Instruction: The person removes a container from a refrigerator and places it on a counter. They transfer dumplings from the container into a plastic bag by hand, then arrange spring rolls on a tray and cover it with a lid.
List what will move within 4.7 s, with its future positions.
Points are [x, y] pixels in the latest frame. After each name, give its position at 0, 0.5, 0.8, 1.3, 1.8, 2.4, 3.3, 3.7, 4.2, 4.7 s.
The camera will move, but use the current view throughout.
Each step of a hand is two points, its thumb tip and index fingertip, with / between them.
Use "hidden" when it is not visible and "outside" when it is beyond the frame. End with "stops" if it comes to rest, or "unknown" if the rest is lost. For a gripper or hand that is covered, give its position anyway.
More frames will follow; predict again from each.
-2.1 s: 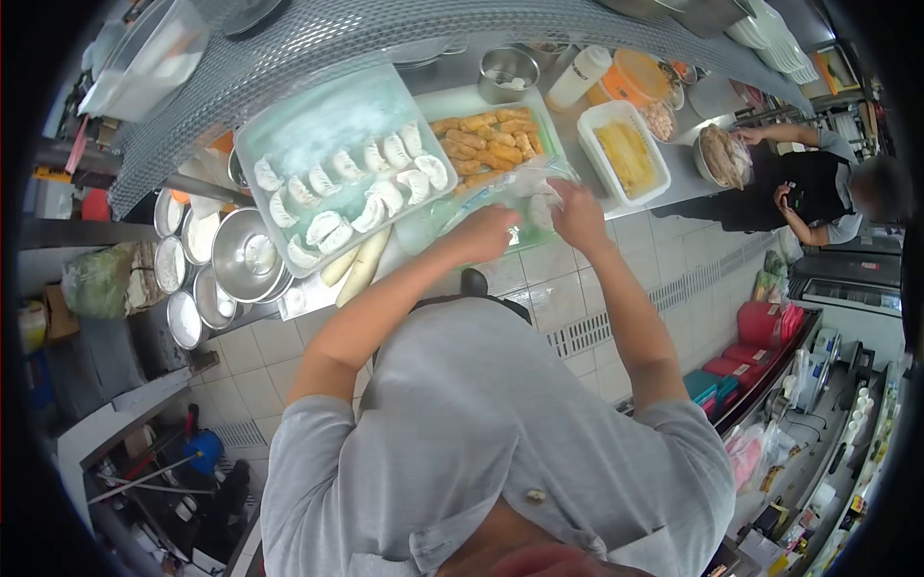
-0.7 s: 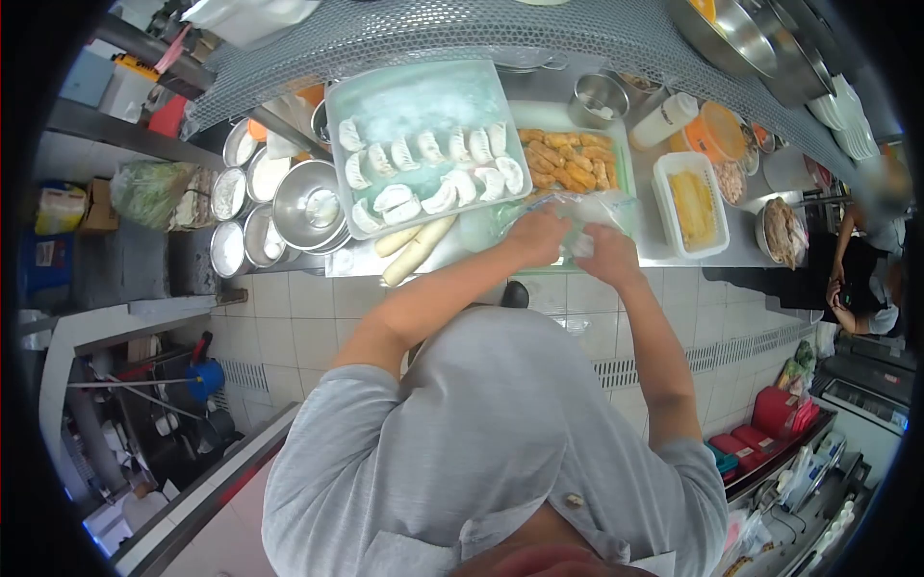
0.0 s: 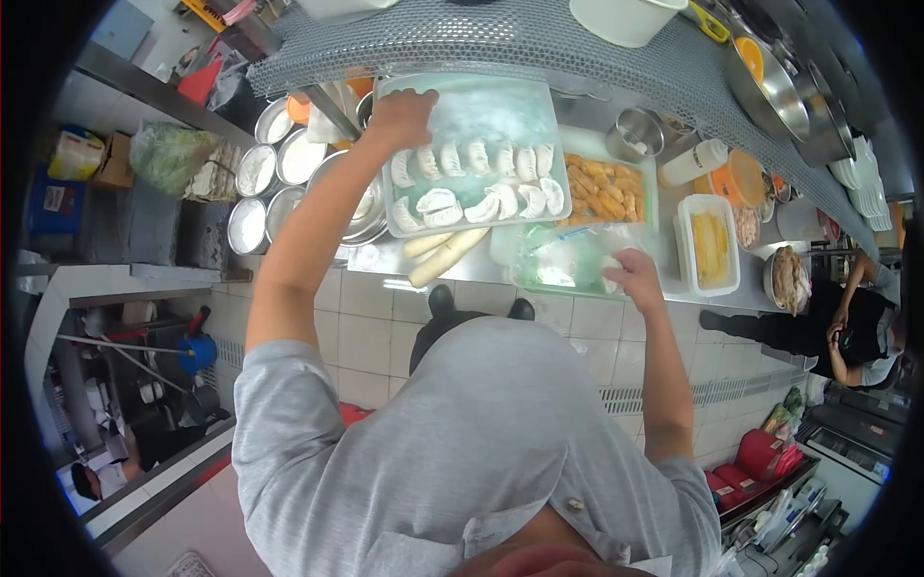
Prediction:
clear plastic zip bag: [566, 255] [566, 255] [566, 255] [566, 255] [566, 255] [566, 255] [588, 237] [584, 240] stops
white dumplings: [612, 273] [471, 114] [443, 110] [459, 115] [468, 115] [455, 122] stops
left hand: [424, 131]/[426, 103] [384, 149]/[372, 128] [358, 168]/[346, 151] [407, 131]/[399, 106] [450, 130]/[451, 105] [531, 199]/[544, 182] [598, 253]/[617, 232] [592, 268]/[609, 242] [586, 280]/[600, 249] [582, 277]/[594, 245]
right hand: [607, 274]/[612, 264] [464, 125]/[480, 103] [434, 120]/[449, 100] [460, 126]/[463, 104] [466, 124]/[467, 103] [613, 255]/[612, 250] [632, 270]/[640, 247] [617, 283]/[628, 265] [616, 286]/[627, 266] [603, 287]/[614, 259]

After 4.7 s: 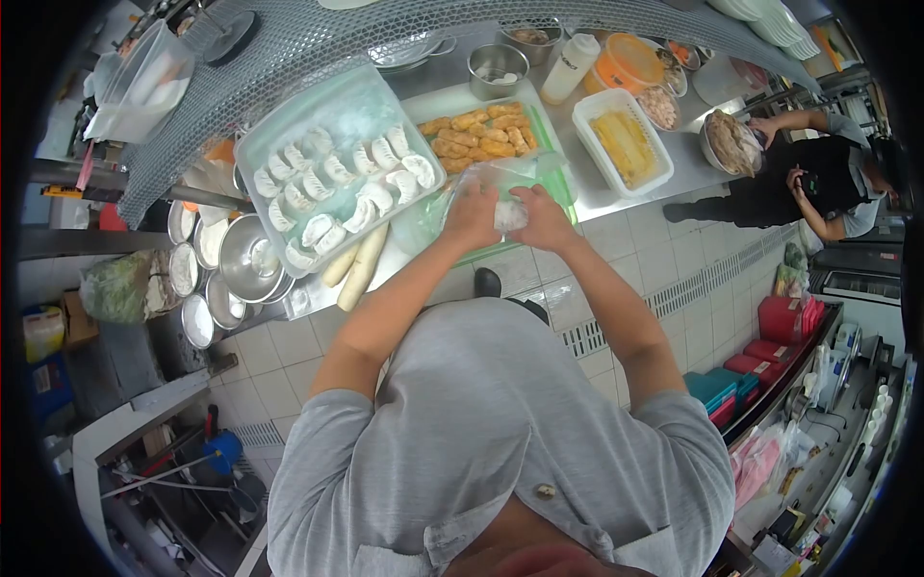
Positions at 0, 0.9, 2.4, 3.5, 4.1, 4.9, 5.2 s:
white dumplings: hidden [421, 178] [305, 121] [284, 138] stops
white dumpling: [510, 216] [520, 213] [362, 102] [382, 110] stops
left hand: [494, 231]/[493, 196] [444, 202]/[436, 159] [319, 129]/[309, 116] [247, 292]/[247, 283] [260, 269]/[259, 260] [280, 255]/[281, 237] [275, 274]/[271, 242]
right hand: [518, 232]/[518, 201] [519, 226]/[521, 197] [344, 100]/[348, 81] [402, 160]/[413, 135] [337, 98]/[361, 83] [415, 135]/[420, 142] [443, 151]/[446, 150]

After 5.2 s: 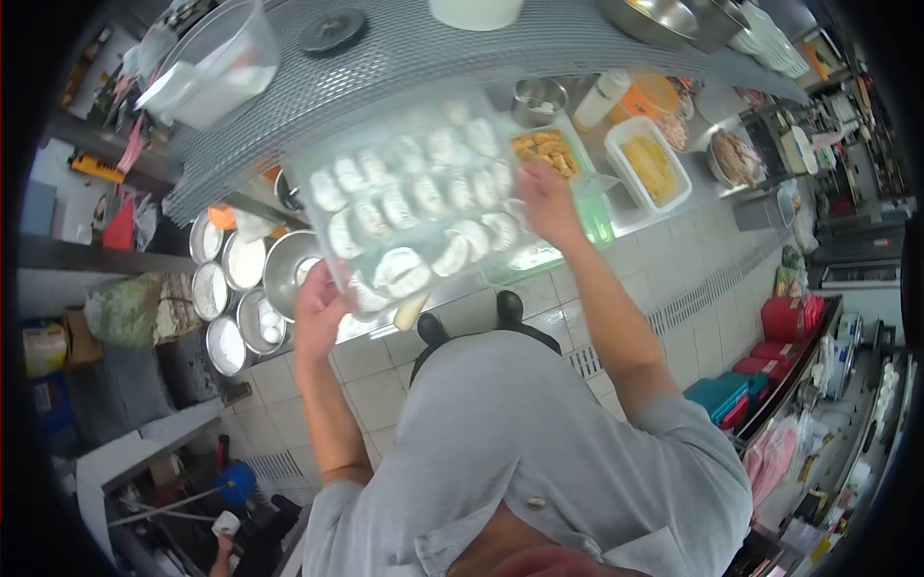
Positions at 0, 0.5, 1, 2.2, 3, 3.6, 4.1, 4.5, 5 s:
clear plastic dumpling container: [406, 196] [595, 228] [708, 259] [706, 228] [693, 214] [694, 214] [688, 209] stops
clear lid with label: hidden [411, 187] [387, 180] [635, 182] [732, 229] [728, 210] [721, 208] stops
left hand: [354, 292]/[346, 258] [474, 293]/[477, 281] [359, 295]/[364, 291] [646, 283]/[631, 263] [706, 268]/[702, 266] [710, 255]/[707, 251] [702, 254]/[698, 251] [700, 249]/[696, 247] [699, 244]/[694, 243]
right hand: [523, 174]/[522, 174] [681, 259]/[664, 252] [753, 283]/[742, 277] [743, 239]/[734, 237] [730, 228]/[724, 225] [731, 220]/[724, 217] [727, 211]/[718, 209] [732, 208]/[722, 207] [741, 206]/[728, 204]

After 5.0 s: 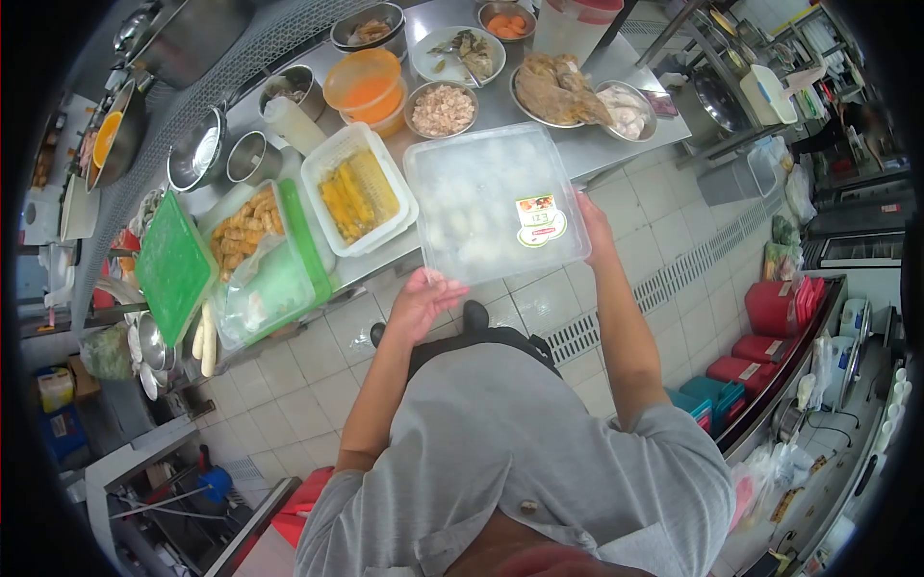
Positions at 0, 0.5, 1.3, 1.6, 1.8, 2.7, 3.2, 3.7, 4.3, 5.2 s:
clear plastic dumpling container: [494, 206] [488, 202] [484, 200] [478, 191] [475, 186] [462, 182] stops
clear lid with label: [495, 203] [491, 201] [484, 198] [478, 190] [475, 185] [467, 189] [463, 177] [454, 180] [431, 186] [431, 186]
left hand: [444, 281]/[440, 279] [443, 281]/[440, 279] [444, 268]/[447, 279] [440, 257]/[444, 264] [432, 245]/[439, 256] [437, 249]/[453, 264] [434, 241]/[444, 256] [436, 240]/[446, 259] [279, 335]/[261, 323] [166, 345]/[166, 344]
right hand: [580, 193]/[564, 191] [569, 186]/[559, 185] [552, 179]/[557, 195] [545, 170]/[557, 188] [555, 168]/[558, 189] [487, 163]/[509, 124] [459, 143]/[472, 104] [404, 176]/[387, 149] [326, 223]/[317, 195] [161, 230]/[172, 215]

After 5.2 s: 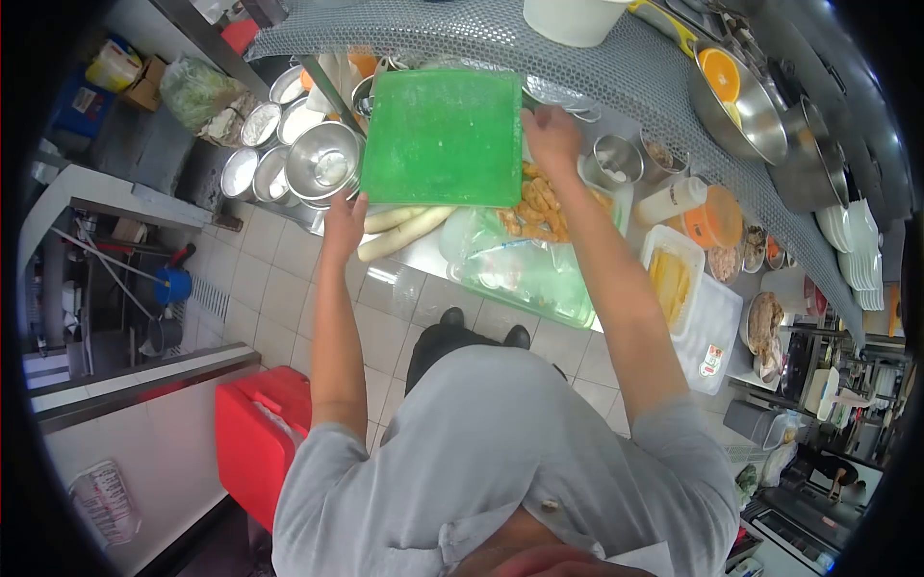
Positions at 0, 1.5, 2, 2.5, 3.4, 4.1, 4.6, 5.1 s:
green plastic lid: [442, 138] [493, 175] [714, 373] [695, 347] [708, 346] stops
clear tray of spring rolls: [440, 144] [450, 165] [452, 165] [498, 204] [533, 254] [526, 252] [536, 252] [534, 252]
pair of fried spring rolls: hidden hidden [430, 145] [430, 145] [526, 221] [530, 225] [509, 298] [517, 304]
fried spring roll: hidden hidden [457, 138] [457, 138] [457, 138] [457, 138] [457, 138] [563, 226]
left hand: [363, 192]/[351, 186] [369, 181]/[385, 184] [379, 223]/[382, 216] [423, 288]/[425, 276] [455, 288]/[433, 260] [452, 286]/[445, 266] stops
right hand: [523, 114]/[537, 114] [613, 139]/[602, 140] [739, 444]/[735, 427] [715, 410]/[709, 401] [530, 260]/[542, 229] [521, 250]/[533, 218] [515, 305]/[529, 278] [589, 273]/[585, 253]

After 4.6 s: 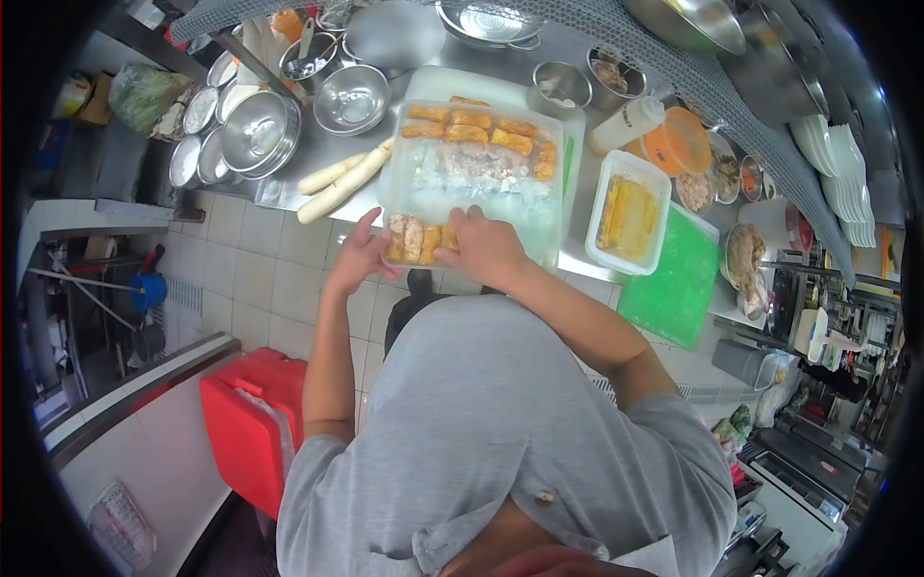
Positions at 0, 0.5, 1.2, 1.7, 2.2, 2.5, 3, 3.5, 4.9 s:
fried spring roll: [511, 141] [510, 161] [497, 229] [491, 245] stops
fried spring roll: [517, 127] [517, 127] [517, 127] [517, 127] [515, 144] [536, 228] [533, 248] stops
pair of fried spring rolls: [468, 127] [468, 127] [468, 127] [468, 127] [468, 127] [468, 127] [464, 129] [435, 197] [435, 197]
pair of fried spring rolls: [424, 121] [424, 121] [424, 121] [424, 121] [424, 121] [424, 121] [424, 121] [415, 121] [414, 204]
left hand: [387, 231]/[378, 212] [386, 231]/[376, 213] [387, 231]/[378, 214] [387, 231]/[377, 214] [387, 230]/[377, 212] [386, 229]/[377, 212] [386, 231]/[376, 212] [385, 232]/[375, 214] [392, 263]/[401, 240]
right hand: [453, 244]/[466, 215] [536, 204]/[529, 183] [513, 221]/[489, 210] [525, 159]/[527, 149] [529, 148]/[530, 138] [538, 210]/[542, 198] [458, 151]/[476, 124] [412, 155]/[424, 127] [551, 217]/[567, 217]

